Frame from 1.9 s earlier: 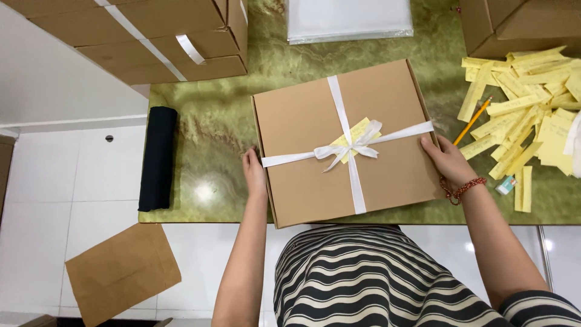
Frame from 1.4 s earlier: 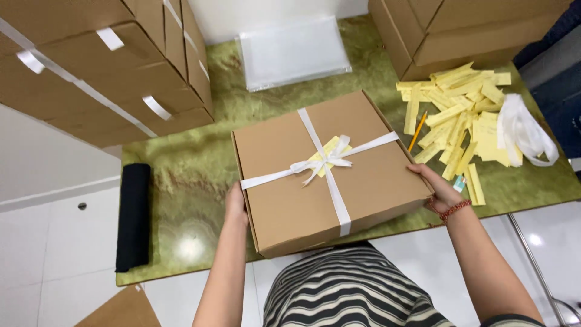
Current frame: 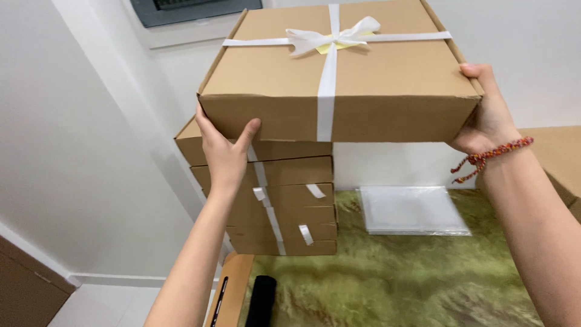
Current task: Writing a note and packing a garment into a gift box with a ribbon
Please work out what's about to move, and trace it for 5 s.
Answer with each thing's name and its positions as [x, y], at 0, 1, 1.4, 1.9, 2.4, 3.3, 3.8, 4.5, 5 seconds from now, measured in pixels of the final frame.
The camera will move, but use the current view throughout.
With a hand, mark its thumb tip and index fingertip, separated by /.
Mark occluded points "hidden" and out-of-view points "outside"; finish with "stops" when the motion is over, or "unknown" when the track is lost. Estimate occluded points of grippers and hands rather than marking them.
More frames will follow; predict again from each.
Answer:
cardboard gift box with white ribbon bow and yellow note: [334, 71] [240, 88] [243, 92] [243, 92] hidden hidden hidden hidden hidden
left hand: [256, 119]/[203, 98] [182, 117]/[145, 105] [250, 157]/[242, 134] [266, 182]/[258, 160] [344, 305]/[344, 281] [375, 254]/[359, 248] [365, 240]/[354, 239] [362, 232]/[360, 235] [359, 229]/[360, 231]
right hand: [461, 67]/[434, 69] [326, 68]/[329, 83] [301, 123]/[331, 97] [325, 166]/[344, 136] [405, 298]/[417, 280] [462, 244]/[474, 235] [457, 239]/[463, 237] [467, 240]/[462, 237] [458, 244]/[461, 247]

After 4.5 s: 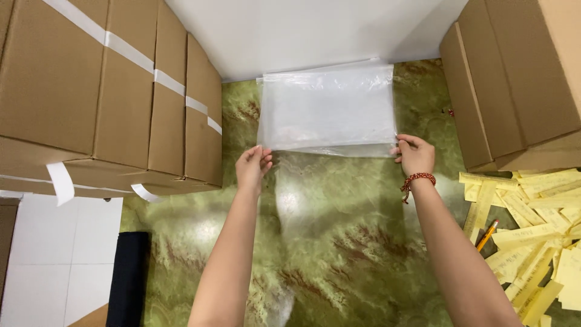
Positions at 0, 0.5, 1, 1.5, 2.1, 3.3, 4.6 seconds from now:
clear plastic zip bag: [327, 111] [322, 124] [345, 186] [330, 208] [335, 213] [317, 218] [324, 225]
left hand: [260, 148]/[262, 148] [249, 149]/[253, 152] [264, 168]/[267, 176] [264, 172]/[274, 162] [284, 274]/[281, 265] [278, 288]/[269, 283] [297, 289]/[295, 287]
right hand: [400, 143]/[397, 137] [387, 148]/[391, 152] [425, 203]/[421, 193] [426, 253]/[427, 242] [356, 267]/[357, 262] [407, 258]/[403, 262] [319, 310]/[314, 303]

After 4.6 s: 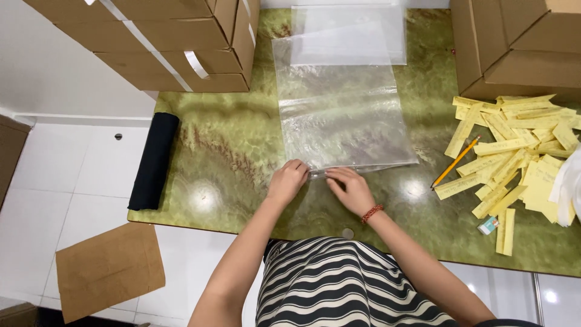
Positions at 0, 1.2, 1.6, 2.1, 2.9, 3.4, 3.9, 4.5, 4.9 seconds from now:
clear plastic zip bag: [342, 104] [315, 96] [313, 99] [322, 95] [312, 96] [319, 102] [322, 99] [314, 96] [307, 99]
rolled black garment: [153, 162] [153, 162] [153, 162] [158, 159] [275, 152] [341, 166] [317, 158] [290, 172] [304, 131]
left hand: [307, 173]/[306, 173] [279, 154]/[278, 153] [206, 147]/[204, 144] [171, 161]/[147, 167] [288, 168]/[282, 147] [292, 171]/[293, 156] [284, 163]/[293, 159] [275, 155]/[289, 136] [274, 162]/[286, 151]
right hand: [327, 180]/[323, 176] [289, 130]/[292, 114] [294, 101]/[299, 61] [303, 157]/[306, 120] [313, 139]/[297, 135] [350, 163]/[364, 158] [338, 165]/[350, 158] [319, 164]/[330, 166] [350, 121]/[346, 132]

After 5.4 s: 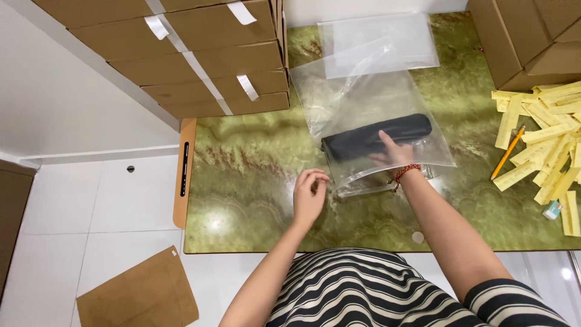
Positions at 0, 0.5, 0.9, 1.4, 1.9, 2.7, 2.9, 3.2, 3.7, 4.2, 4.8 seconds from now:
clear plastic zip bag: [368, 120] [372, 124] [373, 145] [370, 144] [361, 138] [366, 136] [367, 136] [367, 136] [361, 140] [362, 148] [358, 151]
rolled black garment: [377, 138] [386, 166] [386, 166] [363, 174] [350, 128] [344, 87] [343, 78] [342, 67] [351, 86] stops
left hand: [323, 182]/[327, 183] [342, 175]/[341, 181] [321, 192]/[319, 195] [324, 189]/[308, 177] [319, 190]/[301, 173] [312, 156]/[309, 163] [311, 162]/[307, 170] [311, 164]/[308, 171] [306, 170]/[306, 171] [304, 170]/[305, 172] [299, 174]/[290, 163]
right hand: [378, 129]/[394, 142] [429, 166]/[457, 157] [402, 205]/[435, 185] [352, 191]/[349, 170] [348, 155]/[338, 135] [332, 123]/[331, 104] [329, 112]/[329, 94] [332, 98]/[329, 81] [370, 123]/[393, 100] [387, 176]/[414, 165] [415, 199]/[407, 215]

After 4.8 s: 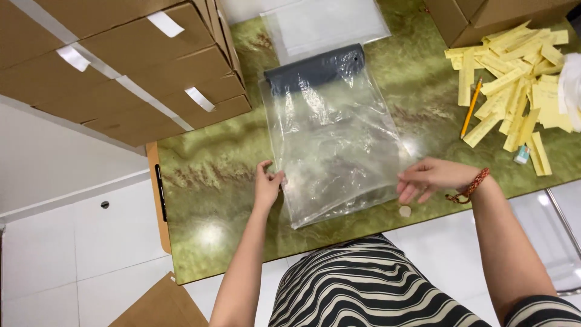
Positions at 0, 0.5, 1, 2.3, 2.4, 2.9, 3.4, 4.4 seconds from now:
left hand: [281, 173]/[269, 164] [295, 120]/[281, 98] [301, 123]/[290, 104] [296, 180]/[286, 161] [296, 186]/[286, 167] [340, 212]/[333, 189] [304, 211]/[298, 192] [274, 151]/[272, 152]
right hand: [400, 174]/[396, 191] [327, 76]/[328, 54] [313, 113]/[314, 98] [374, 163]/[379, 143] [390, 171]/[398, 149] [350, 217]/[350, 212] [393, 209]/[395, 203] [389, 123]/[393, 126]

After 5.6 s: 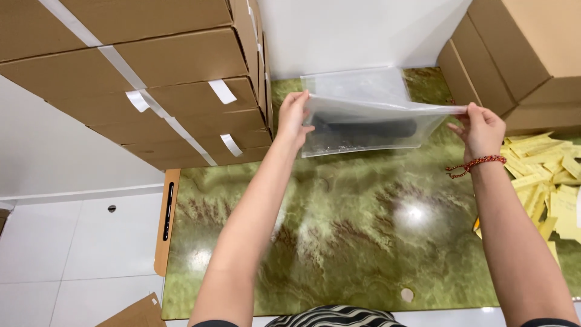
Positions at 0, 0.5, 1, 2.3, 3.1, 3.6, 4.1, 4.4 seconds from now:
clear plastic zip bag: [368, 123] [374, 146] [364, 161] [349, 200] [346, 211] stops
rolled black garment: [363, 128] [365, 165] [358, 144] [348, 181] stops
left hand: [308, 91]/[308, 97] [309, 106]/[309, 113] [297, 168]/[295, 176] [290, 223]/[287, 225] [276, 233]/[274, 234] [348, 187]/[348, 186] [424, 177]/[426, 176] [430, 187]/[431, 186]
right hand: [469, 104]/[463, 109] [466, 116]/[462, 125] [440, 183]/[434, 184] [411, 227]/[413, 228] [412, 236]/[414, 237] [477, 183]/[472, 182] [569, 122]/[560, 117] outside/[570, 92]

